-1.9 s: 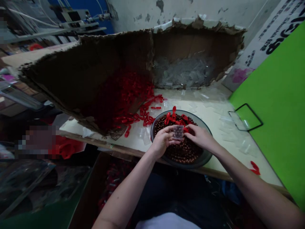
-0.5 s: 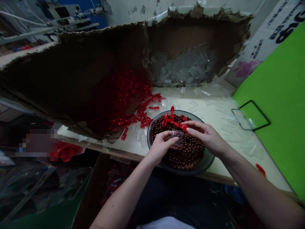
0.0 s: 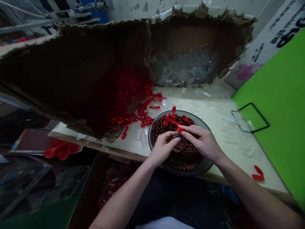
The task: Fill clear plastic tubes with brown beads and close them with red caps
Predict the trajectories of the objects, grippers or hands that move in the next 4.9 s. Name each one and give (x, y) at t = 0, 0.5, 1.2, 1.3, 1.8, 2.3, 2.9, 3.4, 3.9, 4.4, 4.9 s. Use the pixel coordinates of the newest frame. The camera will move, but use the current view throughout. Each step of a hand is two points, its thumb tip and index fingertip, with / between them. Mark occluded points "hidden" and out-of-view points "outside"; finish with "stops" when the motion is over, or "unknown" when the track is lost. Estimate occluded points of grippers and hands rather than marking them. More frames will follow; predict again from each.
clear plastic tube: (177, 139) (174, 138) (194, 155) (194, 156) (197, 156) (199, 159) (202, 149) (89, 174) hidden hidden hidden
red flip cap: (180, 130) (177, 133) (203, 155) (203, 158) (207, 157) (208, 160) (210, 152) (92, 168) hidden hidden hidden
clear plastic tube: hidden hidden hidden hidden hidden hidden hidden hidden (228, 131) (196, 137) (179, 140)
left hand: (182, 139)/(182, 136) (180, 137)/(180, 137) (202, 153)/(200, 159) (204, 156)/(200, 162) (208, 157)/(205, 162) (209, 161)/(206, 165) (194, 153)/(208, 147) (100, 168)/(94, 168) unknown
right hand: (183, 133)/(178, 127) (181, 138)/(174, 127) (196, 121)/(175, 124) (197, 126)/(177, 125) (217, 124)/(197, 123) (208, 131)/(189, 127) (225, 131)/(223, 127) (225, 141)/(221, 133) (226, 133)/(227, 122) (197, 140)/(192, 135) (180, 144)/(175, 142)

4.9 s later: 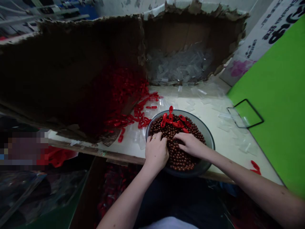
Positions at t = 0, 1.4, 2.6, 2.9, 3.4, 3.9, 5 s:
left hand: (164, 144)/(167, 142) (184, 150)/(186, 139) (178, 144)/(176, 134) (179, 145)/(178, 135) (180, 147)/(178, 136) (176, 142)/(175, 139) (174, 139)/(173, 135)
right hand: (178, 145)/(173, 143) (187, 144)/(181, 132) (187, 134)/(186, 130) (184, 133)/(184, 131) (182, 132)/(181, 130) (193, 134)/(187, 126) (195, 138)/(190, 126)

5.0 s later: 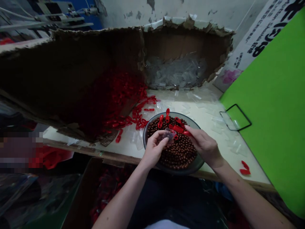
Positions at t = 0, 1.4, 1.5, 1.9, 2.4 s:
clear plastic tube: (168, 137) (171, 141) (172, 141) (169, 141) (173, 143)
red flip cap: (179, 129) (177, 134) (177, 134) (174, 135) (177, 138)
left hand: (169, 138)/(169, 134) (172, 141)/(173, 138) (172, 141)/(173, 138) (172, 139)/(174, 137) (176, 141)/(177, 141)
right hand: (189, 137)/(184, 126) (184, 139)/(178, 130) (185, 139)/(178, 130) (180, 144)/(174, 131) (183, 130)/(174, 126)

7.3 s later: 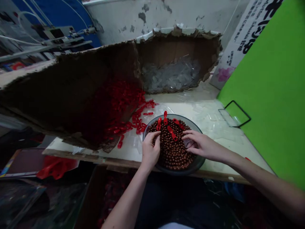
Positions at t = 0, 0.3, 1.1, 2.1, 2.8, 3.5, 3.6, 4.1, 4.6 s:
clear plastic tube: (189, 143) (183, 143) hidden (174, 137) (171, 133) (172, 139) (172, 140) (170, 142) (170, 139)
left hand: (159, 137)/(162, 133) (160, 137)/(163, 133) (159, 139)/(161, 133) (177, 143)/(174, 133) (172, 145)/(170, 131) (177, 149)/(173, 135) (177, 149)/(173, 135) (172, 144)/(173, 138) (171, 141)/(172, 135)
right hand: (187, 147)/(183, 142) (185, 144)/(184, 144) (178, 147)/(173, 144) (182, 133)/(178, 131) (174, 140)/(171, 135) (176, 139)/(173, 137) (178, 136)/(174, 134) (177, 144)/(172, 138) (176, 143)/(177, 141)

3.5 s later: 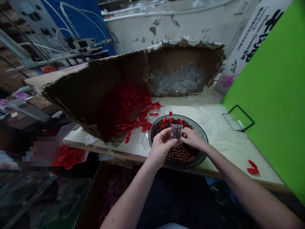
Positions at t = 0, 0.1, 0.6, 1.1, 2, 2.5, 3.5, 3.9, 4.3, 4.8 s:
clear plastic tube: (176, 132) (176, 133) (174, 135) (174, 133) (169, 131) (171, 129) (177, 137) (182, 137) (182, 138) (175, 139)
red flip cap: (176, 130) (176, 130) (176, 130) (176, 130) (176, 130) (179, 129) (187, 126) (184, 129) (183, 130) (179, 132)
left hand: (180, 140)/(177, 129) (180, 140)/(177, 130) (175, 137)/(177, 133) (175, 135)/(176, 131) (167, 134)/(171, 129) (175, 134)/(173, 127) (179, 137)/(178, 137) (182, 134)/(183, 136) (184, 134)/(184, 136) (179, 136)/(179, 139)
right hand: (180, 137)/(177, 136) (181, 134)/(177, 132) (180, 137)/(176, 132) (179, 137)/(180, 135) (186, 132)/(183, 132) (177, 134)/(178, 130) (187, 119)/(182, 117) (181, 121)/(175, 120) (181, 121)/(175, 119) (190, 125)/(183, 132)

